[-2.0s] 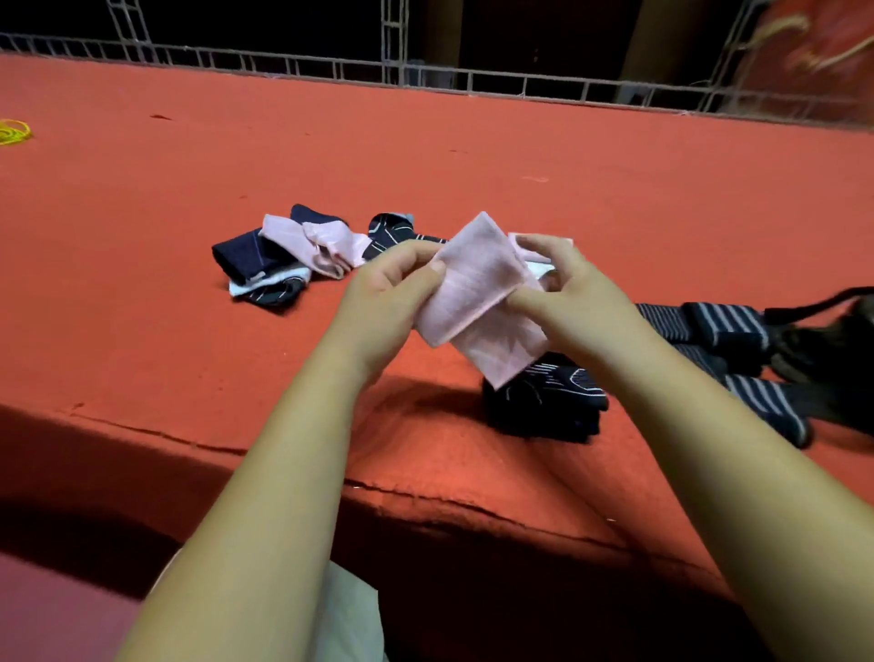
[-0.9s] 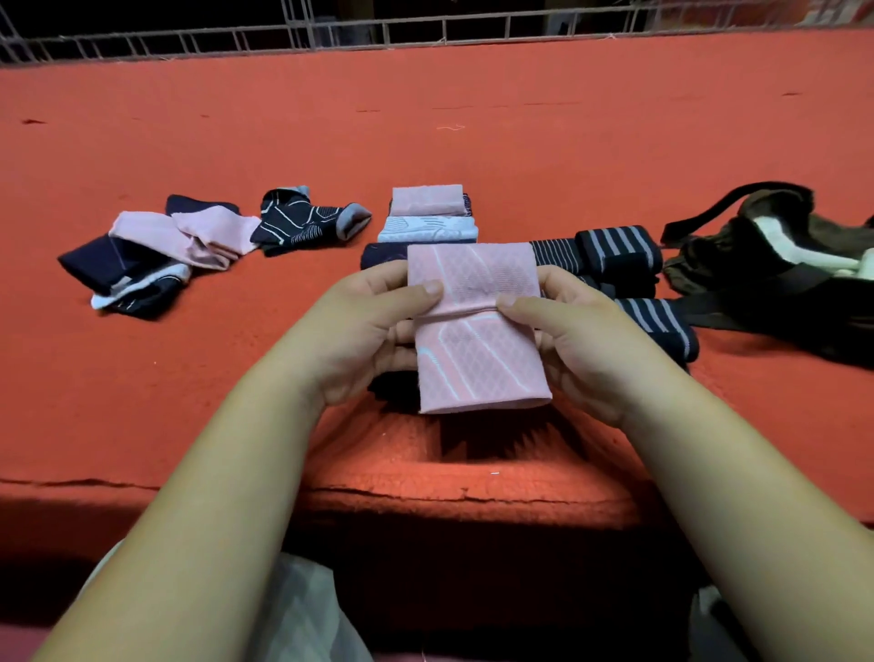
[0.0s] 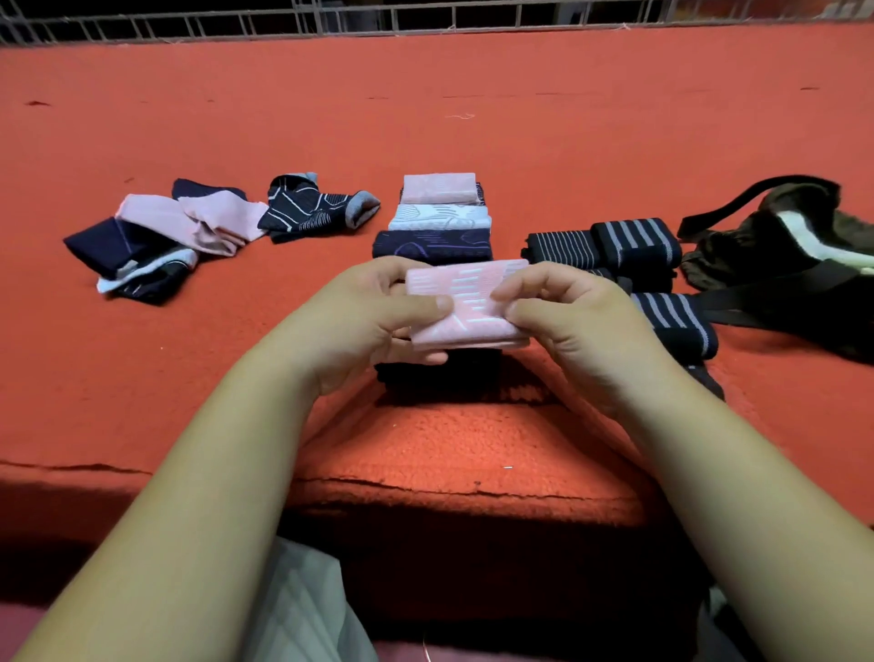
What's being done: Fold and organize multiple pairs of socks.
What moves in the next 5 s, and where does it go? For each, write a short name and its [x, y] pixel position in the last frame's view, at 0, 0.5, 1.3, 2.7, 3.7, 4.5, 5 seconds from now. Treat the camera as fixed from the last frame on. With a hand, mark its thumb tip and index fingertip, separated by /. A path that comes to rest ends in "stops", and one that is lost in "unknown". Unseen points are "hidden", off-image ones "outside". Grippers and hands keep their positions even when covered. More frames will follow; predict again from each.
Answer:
pink patterned sock: [468, 303] [435, 304] [414, 339] stops
pink patterned sock: [232, 214] [232, 214] [232, 214] [229, 211] [489, 311] [490, 326] [485, 305]
left hand: [447, 308]/[447, 290] [406, 292]/[386, 286] [347, 288]/[356, 293] [141, 263]/[127, 214] [454, 278]/[455, 256] [431, 269]/[459, 267] [467, 277]/[458, 241]
right hand: [504, 319]/[497, 302] [468, 310]/[453, 298] [430, 288]/[421, 296] [246, 181]/[208, 147] [531, 255]/[516, 267] [550, 277]/[527, 274] [525, 286]/[510, 278]

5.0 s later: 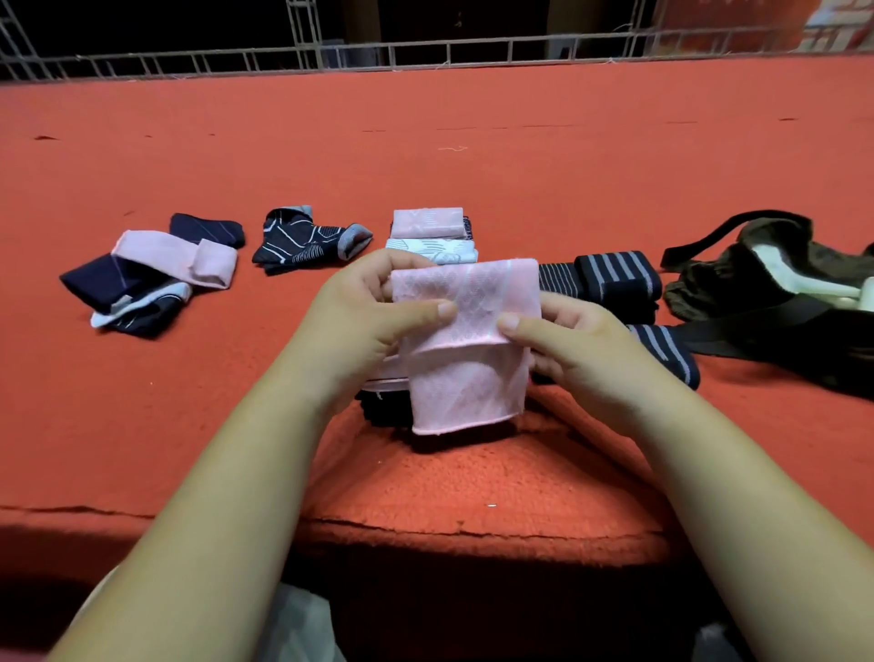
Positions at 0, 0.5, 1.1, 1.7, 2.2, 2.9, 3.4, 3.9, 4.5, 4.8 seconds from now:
pink patterned sock: [467, 341] [480, 317] [466, 317] [416, 329] [403, 359] [394, 359] stops
pink patterned sock: [175, 257] [175, 257] [175, 257] [175, 257] [175, 257] [175, 257] [175, 257] [182, 257] [281, 228] [372, 266]
left hand: [447, 316]/[438, 281] [442, 316]/[451, 290] [441, 319]/[448, 266] [396, 331]/[388, 321] [402, 359]/[391, 356] [275, 301]/[291, 306] [127, 322]/[145, 332] [127, 324]/[132, 328] [157, 256]/[162, 249] [275, 230]/[301, 228]
right hand: [505, 323]/[491, 315] [517, 303]/[496, 294] [507, 328]/[502, 301] [459, 326]/[441, 322] [460, 346]/[436, 351] [358, 283]/[349, 298] [197, 296]/[193, 305] [209, 304]/[208, 286] [281, 206]/[270, 165] [391, 218]/[372, 174]

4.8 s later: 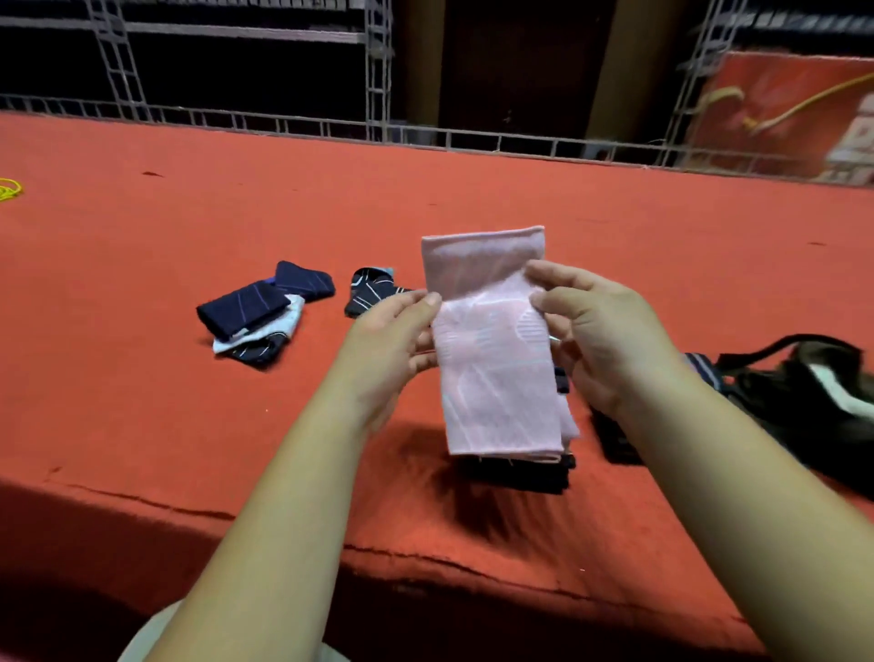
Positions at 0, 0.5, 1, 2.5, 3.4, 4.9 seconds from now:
pink patterned sock: [492, 341] [588, 416] [597, 437] [604, 398] [581, 397] [380, 424]
left hand: [436, 306]/[449, 306] [557, 363]/[565, 373] [539, 382]/[555, 368] [564, 371]/[570, 362] [553, 392]/[530, 357] [374, 419]/[367, 399]
right hand: [532, 310]/[522, 275] [632, 392]/[616, 381] [647, 409]/[635, 391] [623, 402]/[612, 367] [611, 410]/[614, 399] [391, 402]/[396, 396]

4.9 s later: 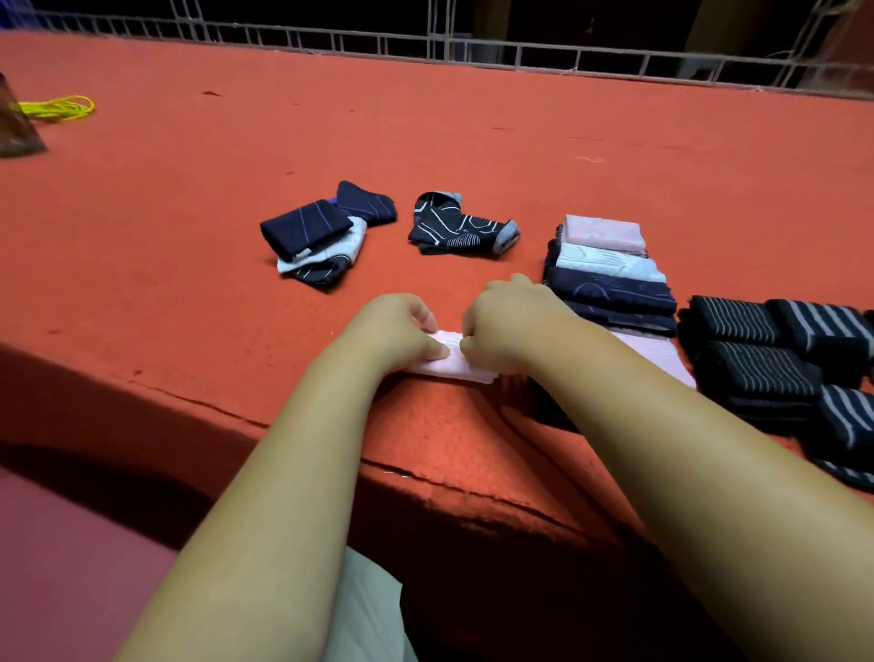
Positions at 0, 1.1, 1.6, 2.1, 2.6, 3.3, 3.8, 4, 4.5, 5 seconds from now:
pink patterned sock: [451, 356] [430, 351] stops
navy sock with purple lines: [305, 228] [296, 229] [353, 208] [566, 235] [665, 338] [703, 345] [704, 361] [704, 358] [690, 334] [700, 328]
left hand: [442, 351]/[435, 330] [286, 287]/[296, 289] [336, 232]/[303, 191] [524, 196]/[519, 178] [669, 242]/[681, 241] [652, 303]/[669, 280] [631, 291]/[669, 286] [683, 313]/[671, 284] [681, 276]/[684, 264] [659, 313]/[691, 286]
right hand: [463, 334]/[466, 329] [331, 260]/[321, 257] [407, 181]/[367, 183] [633, 158]/[593, 101] [781, 252]/[711, 292] [795, 331]/[782, 301] [808, 329]/[783, 313] [781, 334]/[796, 307] [771, 330]/[754, 334] [764, 337]/[757, 309]

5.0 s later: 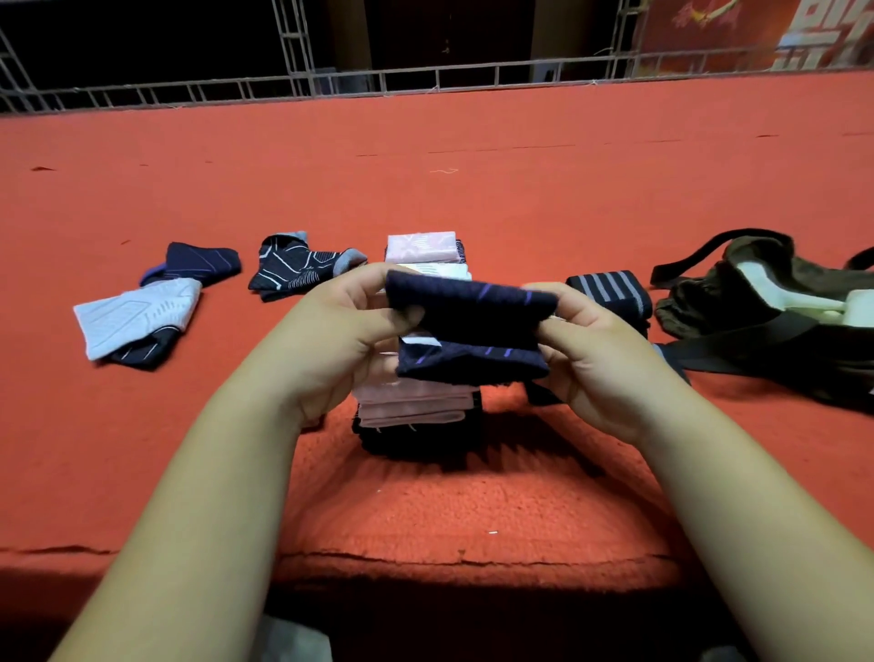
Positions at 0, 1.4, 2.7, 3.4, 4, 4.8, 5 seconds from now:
navy sock with purple lines: [471, 328] [443, 330] [226, 404] [210, 402] stops
pale blue patterned sock: [137, 315] [137, 315] [137, 315] [137, 315] [162, 245] [421, 326] [470, 344]
left hand: [420, 325]/[435, 295] [419, 332]/[379, 295] [226, 391]/[212, 400] [84, 393]/[99, 398] [70, 349]/[90, 341] [361, 269]/[375, 256] [415, 277]/[433, 273]
right hand: [517, 325]/[502, 302] [491, 329]/[483, 316] [271, 379]/[293, 372] [125, 362]/[134, 349] [181, 249]/[135, 240] [451, 270]/[467, 256] [505, 285]/[486, 299]

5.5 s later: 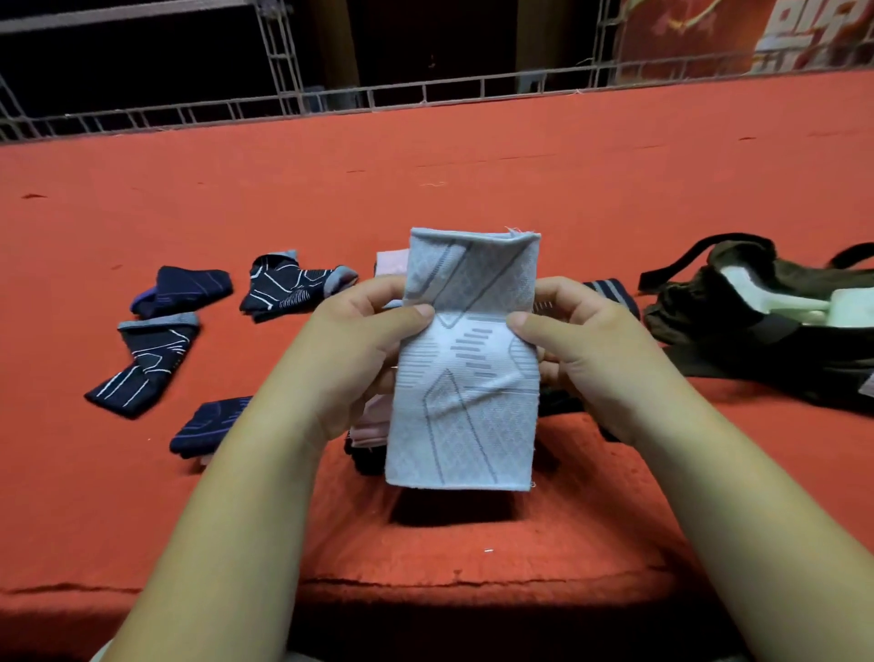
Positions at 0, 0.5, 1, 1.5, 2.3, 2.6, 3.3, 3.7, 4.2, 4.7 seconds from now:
pale blue patterned sock: [464, 358] [481, 383] [478, 374] [474, 351] [464, 357] [460, 343] [436, 342] [391, 352] [234, 359] [249, 414]
left hand: [425, 316]/[443, 300] [407, 327]/[441, 310] [449, 340]/[452, 313] [442, 320]/[436, 298] [432, 313]/[440, 314] [437, 345]/[430, 323] [389, 319]/[394, 316] [349, 369]/[352, 342] [196, 371]/[169, 367] [216, 422]/[205, 427]
right hand: [515, 321]/[504, 308] [544, 315]/[514, 315] [505, 339]/[510, 309] [504, 332]/[485, 329] [506, 351]/[496, 327] [491, 350]/[482, 304] [452, 374]/[447, 329] [411, 374]/[417, 339] [269, 356]/[253, 339] [291, 403]/[290, 408]

